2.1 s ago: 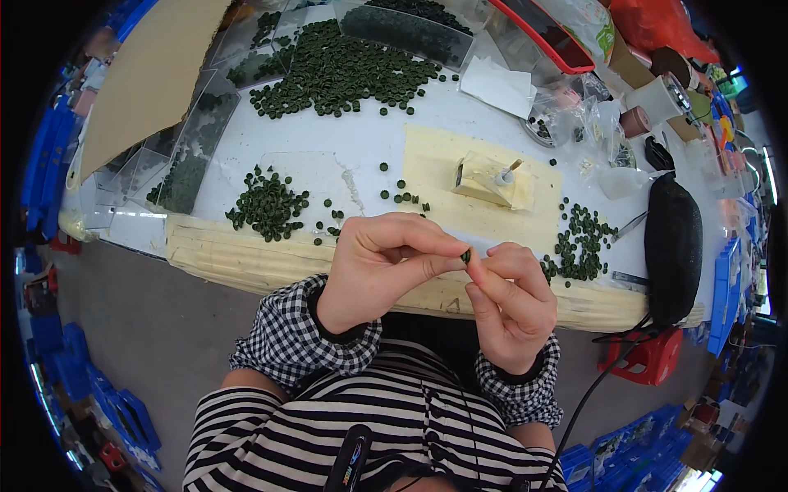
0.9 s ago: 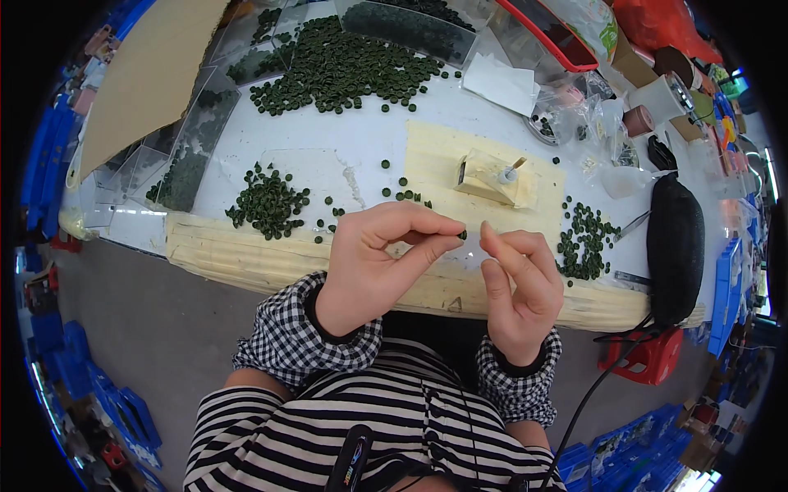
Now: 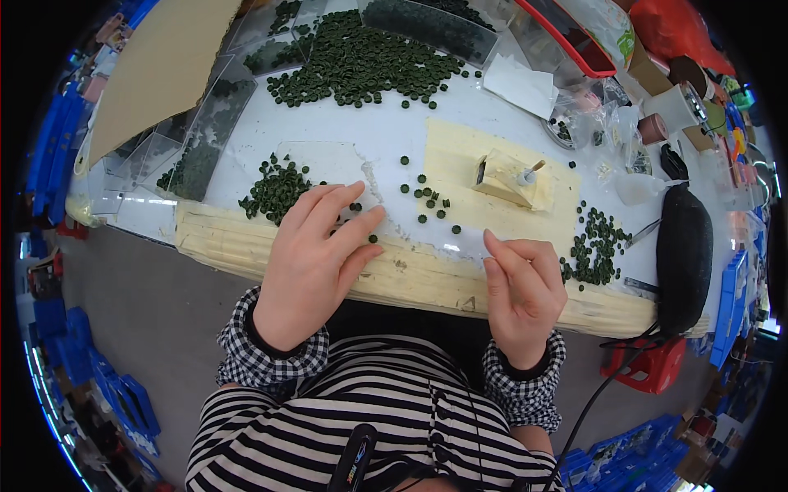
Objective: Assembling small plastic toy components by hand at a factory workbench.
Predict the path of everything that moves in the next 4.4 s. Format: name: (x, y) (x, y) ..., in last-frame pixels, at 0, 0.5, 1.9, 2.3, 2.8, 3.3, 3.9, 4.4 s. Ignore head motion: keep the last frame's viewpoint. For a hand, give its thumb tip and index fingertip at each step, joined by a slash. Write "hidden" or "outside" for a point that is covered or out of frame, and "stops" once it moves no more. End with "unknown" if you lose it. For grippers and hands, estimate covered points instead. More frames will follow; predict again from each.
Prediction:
glue needle with wooden handle: (537, 166) (537, 166) (537, 166) (537, 166) (537, 166) (537, 166) (537, 166) (568, 173)
small dark green plastic wheel: hidden hidden hidden (412, 209) (446, 210) (491, 226) (491, 217) (483, 206)
left hand: (368, 247)/(376, 212) (368, 237)/(372, 207) (400, 246)/(424, 232) (404, 187)/(430, 168) (433, 193)/(456, 203) (472, 214)/(489, 218) (475, 222)/(491, 214) (471, 210)/(488, 202)
right hand: (484, 261)/(487, 239) (428, 222)/(407, 176) (493, 263)/(494, 238) (542, 263)/(550, 258) (527, 262)/(533, 254) (504, 239)/(514, 227) (541, 211)/(547, 196) (569, 181)/(578, 175)

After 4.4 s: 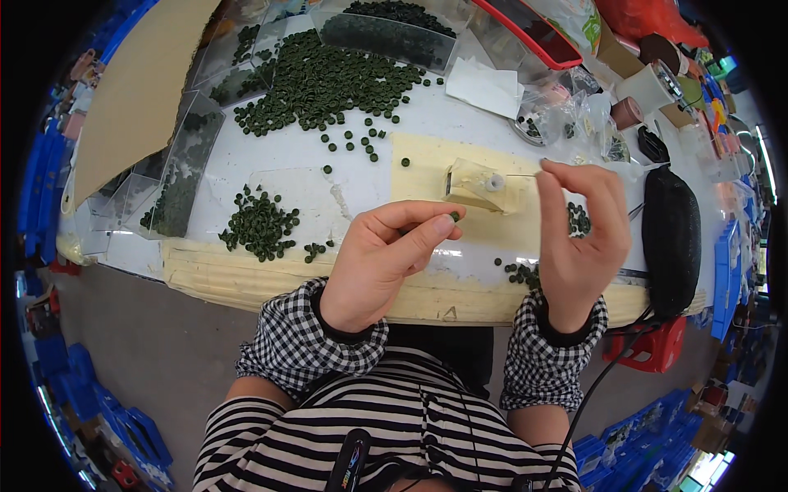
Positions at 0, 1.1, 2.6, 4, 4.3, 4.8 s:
glue needle with wooden handle: (537, 175) (532, 177) (504, 170) stops
small dark green plastic wheel: (454, 216) (459, 222) (474, 237) (474, 248) stops
left hand: (442, 222)/(459, 211) (450, 228)/(463, 214) (458, 252)/(466, 227) (457, 261)/(469, 236) stops
right hand: (539, 182)/(548, 175) (536, 174)/(543, 173) (478, 247)/(483, 237) (472, 270)/(479, 247) (472, 270)/(480, 245) (469, 270)/(473, 247)

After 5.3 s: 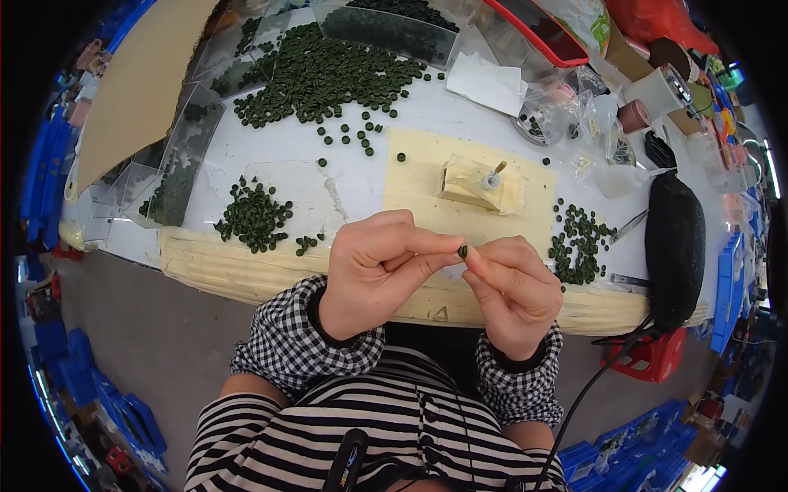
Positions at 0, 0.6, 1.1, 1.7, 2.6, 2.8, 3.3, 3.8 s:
small dark green plastic wheel: (463, 251) (463, 247) (460, 248) (457, 248) (465, 249) (466, 250) (461, 252) (420, 204)
left hand: (447, 261)/(459, 240) (445, 257)/(458, 234) (446, 257)/(455, 237) (445, 260)/(453, 239) (445, 258)/(457, 235) (444, 258)/(458, 237) (445, 259)/(458, 239) (407, 216)/(410, 203)

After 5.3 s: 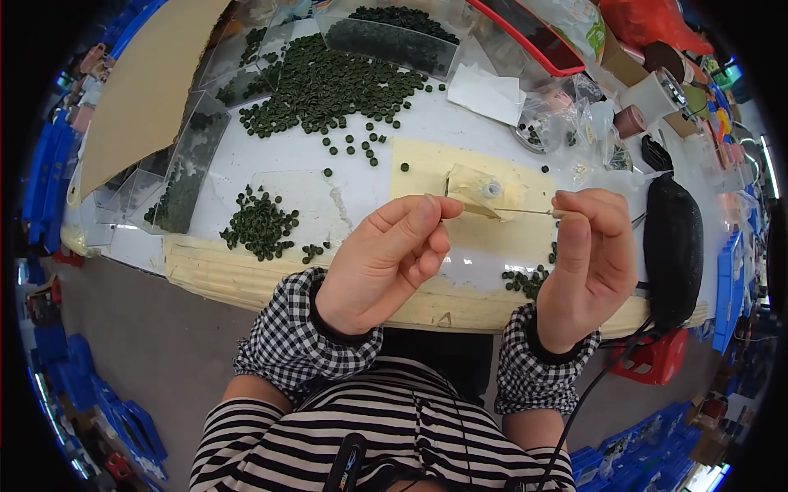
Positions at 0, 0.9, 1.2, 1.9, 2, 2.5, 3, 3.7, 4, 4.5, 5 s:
glue needle with wooden handle: (550, 213) (504, 215) (500, 213) (507, 184) stops
small dark green plastic wheel: (441, 207) (452, 224) (453, 225) (449, 215) (450, 212) (454, 223) (466, 239) (460, 233) (468, 235) stops
left hand: (416, 203)/(453, 208) (430, 204)/(458, 221) (432, 200)/(456, 223) (429, 208)/(451, 202) (430, 211)/(453, 197) (432, 221)/(454, 211) (443, 233)/(465, 232) (443, 234)/(458, 221) (452, 249)/(465, 223) (452, 253)/(466, 231) (453, 250)/(462, 230)
right hand: (556, 213)/(561, 199) (515, 211)/(507, 200) (509, 210)/(503, 200) (519, 187)/(528, 173) (527, 202)/(537, 184) (516, 278)/(521, 272) (478, 250)/(488, 240) (460, 261)/(466, 237) (470, 262)/(474, 236) stops

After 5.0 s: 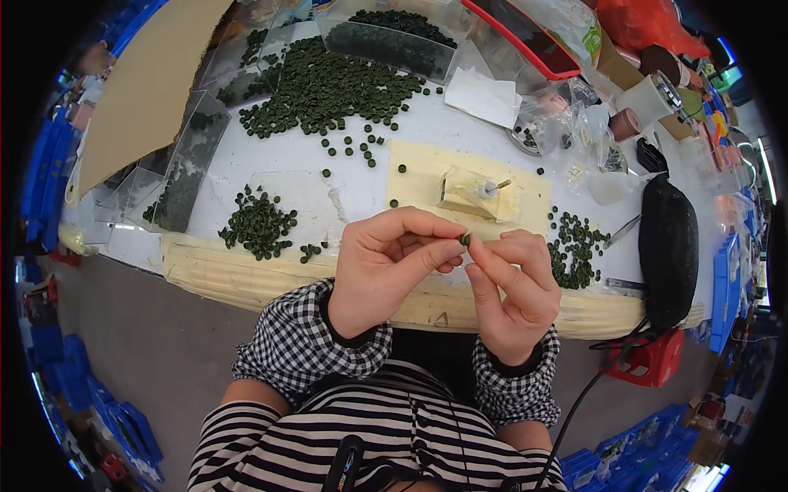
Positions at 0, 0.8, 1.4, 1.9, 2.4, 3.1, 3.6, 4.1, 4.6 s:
small dark green plastic wheel: (465, 240) (465, 241) (464, 238) (466, 239) (467, 240) (465, 247) (465, 248) (441, 224) (388, 190)
left hand: (449, 250)/(458, 230) (446, 252)/(460, 234) (450, 252)/(460, 231) (450, 255)/(461, 231) (451, 255)/(462, 231) (450, 259)/(456, 240) (451, 258)/(454, 241) (425, 232)/(431, 216) (375, 236)/(376, 214)
right hand: (464, 264)/(471, 238) (462, 267)/(467, 241) (462, 264)/(467, 238) (464, 265)/(472, 238) (466, 265)/(472, 238) (466, 266)/(473, 241) (467, 264)/(473, 238) (477, 257)/(485, 231) (475, 255)/(482, 230)

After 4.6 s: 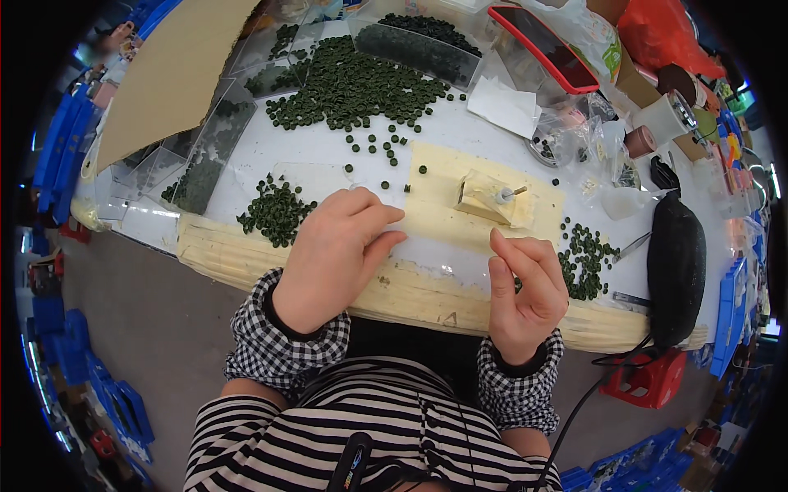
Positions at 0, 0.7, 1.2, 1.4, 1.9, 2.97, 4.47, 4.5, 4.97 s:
small dark green plastic wheel: hidden hidden hidden hidden (432, 210) (421, 227) (443, 233) (444, 234) (445, 240)
left hand: (391, 232)/(395, 211) (383, 255)/(395, 240) (388, 191)/(412, 175) (405, 193)/(419, 180) (421, 219)/(431, 198) (410, 224)/(423, 214) (429, 235)/(450, 224) (429, 236)/(450, 225) (430, 247)/(438, 232)
right hand: (487, 258)/(497, 233) (489, 257)/(494, 232) (490, 256)/(492, 231) (491, 255)/(494, 231) (489, 256)/(495, 231) (488, 257)/(494, 232) (448, 243)/(463, 235) stops

